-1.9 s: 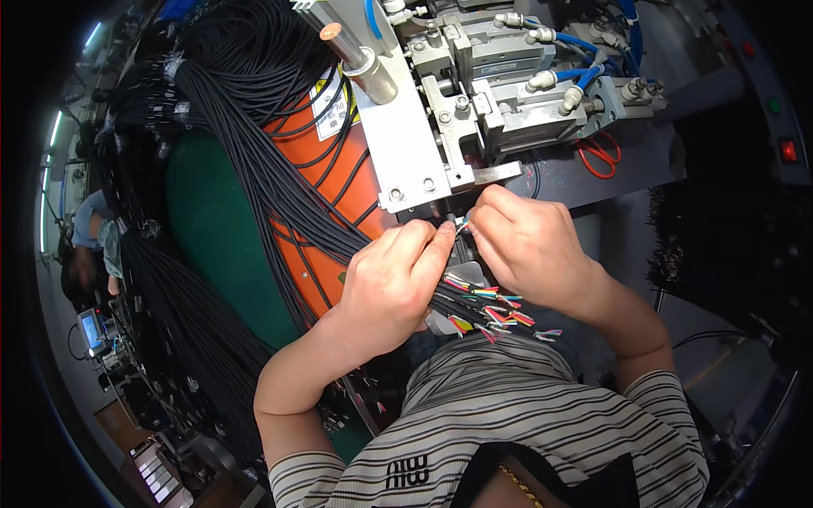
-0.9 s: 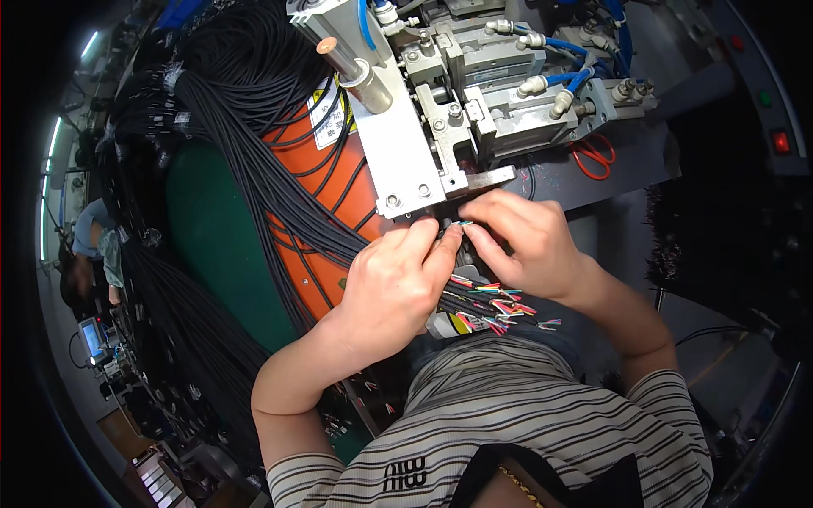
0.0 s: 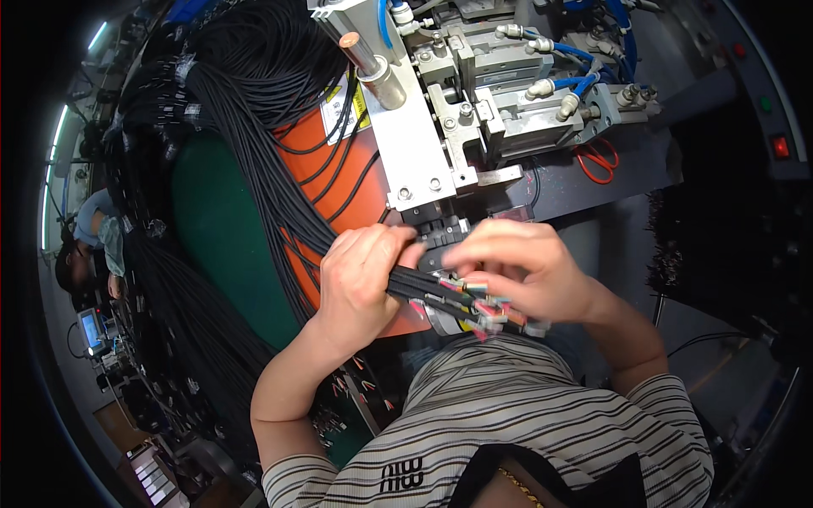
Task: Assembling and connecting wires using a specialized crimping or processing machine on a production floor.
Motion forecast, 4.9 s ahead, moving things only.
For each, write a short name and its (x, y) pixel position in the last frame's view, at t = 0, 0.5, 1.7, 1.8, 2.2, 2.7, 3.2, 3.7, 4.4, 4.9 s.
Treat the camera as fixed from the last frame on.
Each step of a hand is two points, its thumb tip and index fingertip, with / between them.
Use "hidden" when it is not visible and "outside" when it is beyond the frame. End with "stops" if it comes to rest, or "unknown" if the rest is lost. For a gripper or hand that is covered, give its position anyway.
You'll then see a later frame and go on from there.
bundle of black cables with colored wire ends: (314, 234) (326, 228) (330, 224) (332, 225) (332, 222) (332, 232) stops
left hand: (408, 255)/(404, 229) (443, 263)/(438, 242) (449, 261)/(442, 246) (452, 261)/(444, 250) (456, 272)/(443, 260) (450, 277)/(444, 254) (436, 274)/(458, 229) (439, 268)/(459, 229) (440, 274)/(459, 230) (446, 269)/(461, 232)
right hand: (471, 279)/(453, 255) (476, 241)/(456, 228) (460, 248)/(447, 216) (462, 253)/(450, 221) (473, 242)/(454, 232) (473, 240)/(476, 236) (478, 233)/(484, 230) (479, 234)/(485, 228) (481, 232)/(481, 227) (481, 234)/(488, 228)

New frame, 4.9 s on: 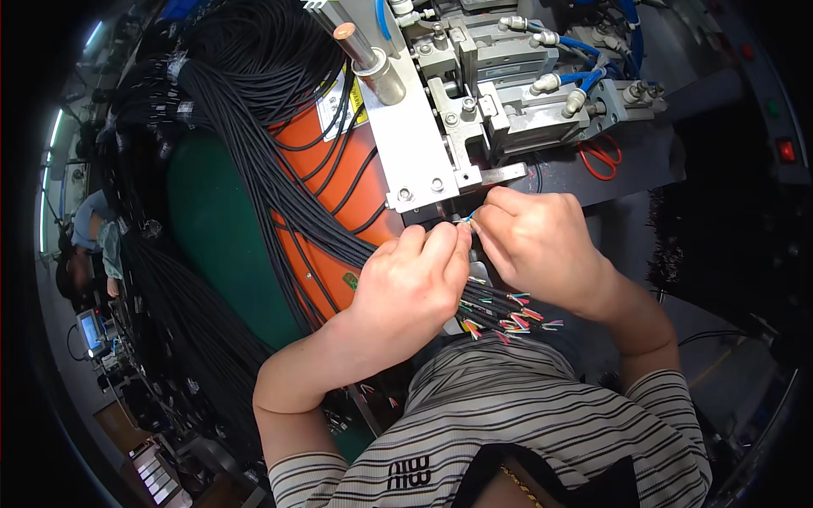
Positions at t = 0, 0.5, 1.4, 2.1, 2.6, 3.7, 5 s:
bundle of black cables with colored wire ends: (329, 236) (311, 226) (302, 219) (314, 222) (317, 221) (324, 230) (292, 210)
black multicore cable: hidden hidden (433, 244) (450, 245) (450, 239) (457, 225) (440, 229)
left hand: (446, 268)/(461, 230) (420, 264)/(444, 227) (425, 263)/(421, 239) (451, 264)/(447, 240) (449, 253)/(443, 247) (435, 283)/(450, 227) (393, 273)/(404, 238)
right hand: (481, 232)/(489, 226) (476, 218)/(478, 212) (457, 246)/(439, 231) (458, 246)/(448, 232) (472, 241)/(448, 224) (482, 227)/(486, 225) (477, 218)/(483, 217)

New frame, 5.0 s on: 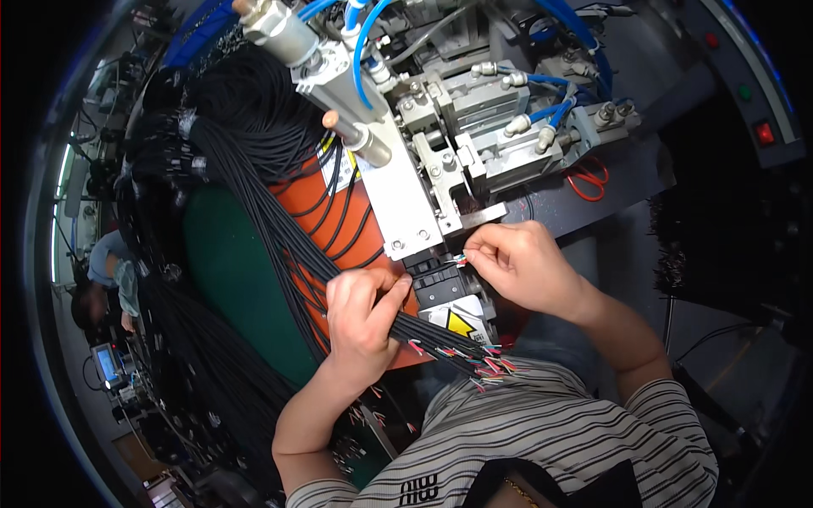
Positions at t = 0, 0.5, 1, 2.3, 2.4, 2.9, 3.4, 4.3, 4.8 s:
bundle of black cables with colored wire ends: (305, 257) (311, 266) (323, 267) (329, 266) (330, 266) (330, 274) stops
black multicore cable: hidden (437, 285) (451, 271) (453, 280) (452, 285) (455, 273) (454, 265) stops
left hand: (399, 309)/(406, 277) (429, 306)/(422, 284) (445, 290)/(436, 272) (444, 300)/(441, 294) (441, 310)/(438, 302) (452, 296)/(446, 281) (438, 314)/(446, 262) (440, 304)/(454, 262) (442, 301)/(456, 262)
right hand: (471, 253)/(477, 252) (460, 287)/(446, 274) (467, 259)/(443, 264) (471, 274)/(453, 268) (472, 280)/(456, 278) (474, 265)/(478, 260) (475, 264)/(480, 261) (472, 261)/(476, 256) (475, 258)/(476, 252)

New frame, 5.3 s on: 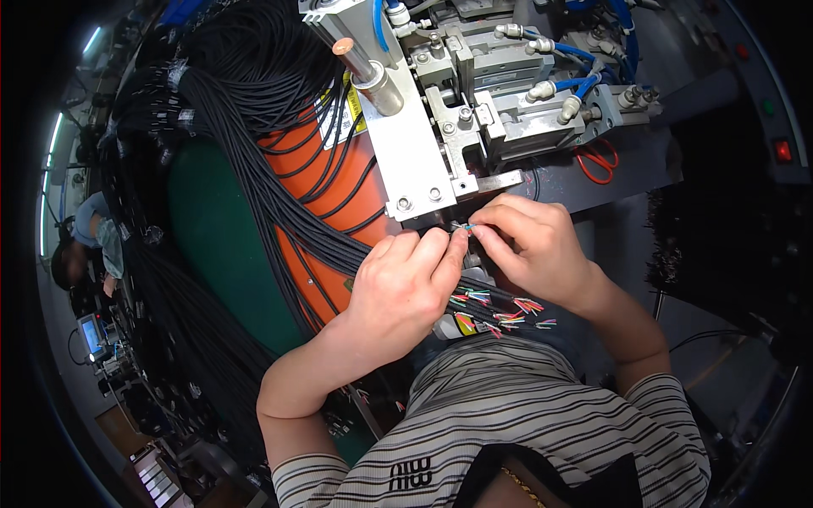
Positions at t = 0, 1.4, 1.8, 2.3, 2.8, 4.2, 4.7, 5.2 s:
bundle of black cables with colored wire ends: (324, 243) (299, 244) (313, 244) (309, 239) (316, 243) (317, 248) stops
left hand: (442, 275)/(459, 233) (395, 267)/(404, 231) (445, 276)/(449, 240) (434, 280)/(441, 255) (440, 278)/(443, 250) (433, 281)/(454, 233) stops
right hand: (478, 230)/(478, 220) (488, 247)/(478, 224) (469, 239)/(462, 233) (469, 257)/(451, 241) (467, 253)/(449, 221) (477, 238)/(482, 232) stops

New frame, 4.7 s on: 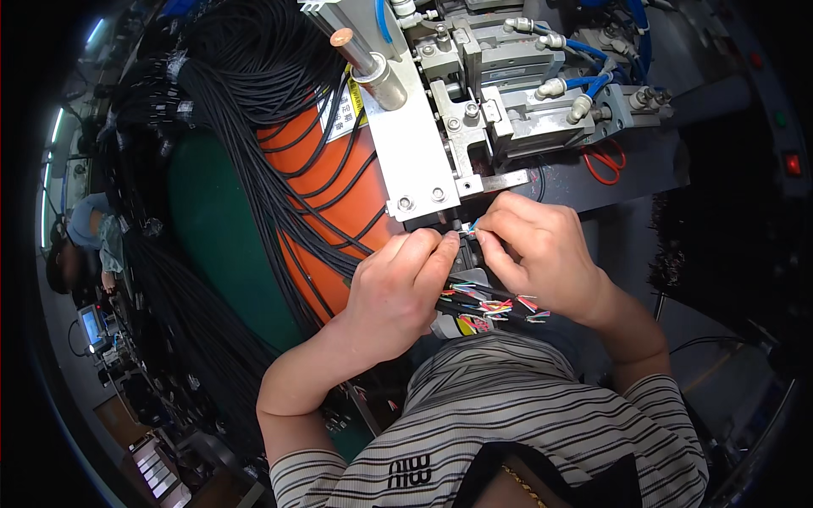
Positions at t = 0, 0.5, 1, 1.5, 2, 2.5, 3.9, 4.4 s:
bundle of black cables with colored wire ends: (320, 248) (322, 248) (320, 246) (291, 247) (306, 244) (306, 243) (314, 246) (314, 246)
black multicore cable: (460, 232) (455, 231) (459, 229) (440, 234) hidden hidden hidden hidden
black multicore cable: hidden hidden hidden hidden (453, 249) (464, 240) (462, 239) (468, 243)
left hand: (433, 283)/(456, 233) (437, 278)/(463, 232) (445, 269)/(461, 231) (389, 279)/(409, 243) (439, 286)/(445, 245) (441, 269)/(451, 238) (446, 270)/(451, 245) (435, 283)/(454, 250)
right hand: (483, 235)/(487, 229) (481, 231)/(482, 229) (482, 227)/(486, 223) (481, 228)/(485, 223) (473, 256)/(461, 235) (485, 232)/(464, 232) (483, 237)/(462, 228) (487, 238)/(471, 234)

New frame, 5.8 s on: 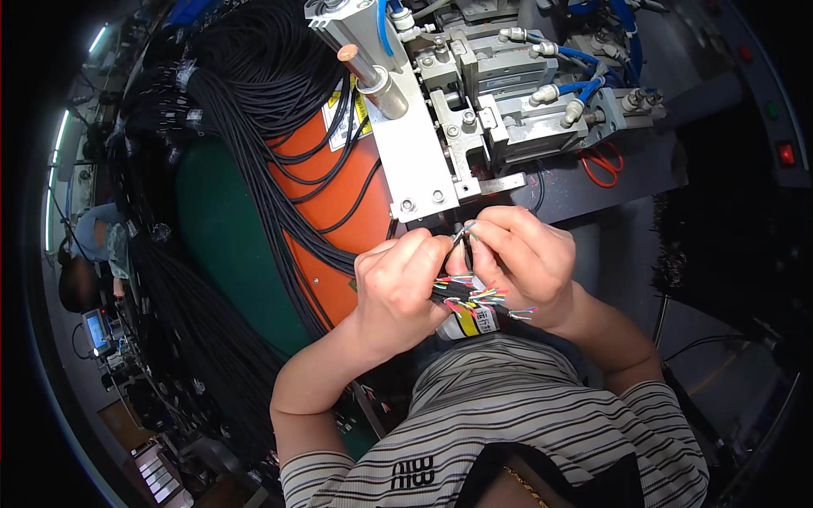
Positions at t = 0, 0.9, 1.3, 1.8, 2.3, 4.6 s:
left hand: (458, 264)/(451, 248) (447, 267)/(452, 260) (445, 265)/(452, 259) (438, 268)/(455, 239) (431, 287)/(456, 234) unknown

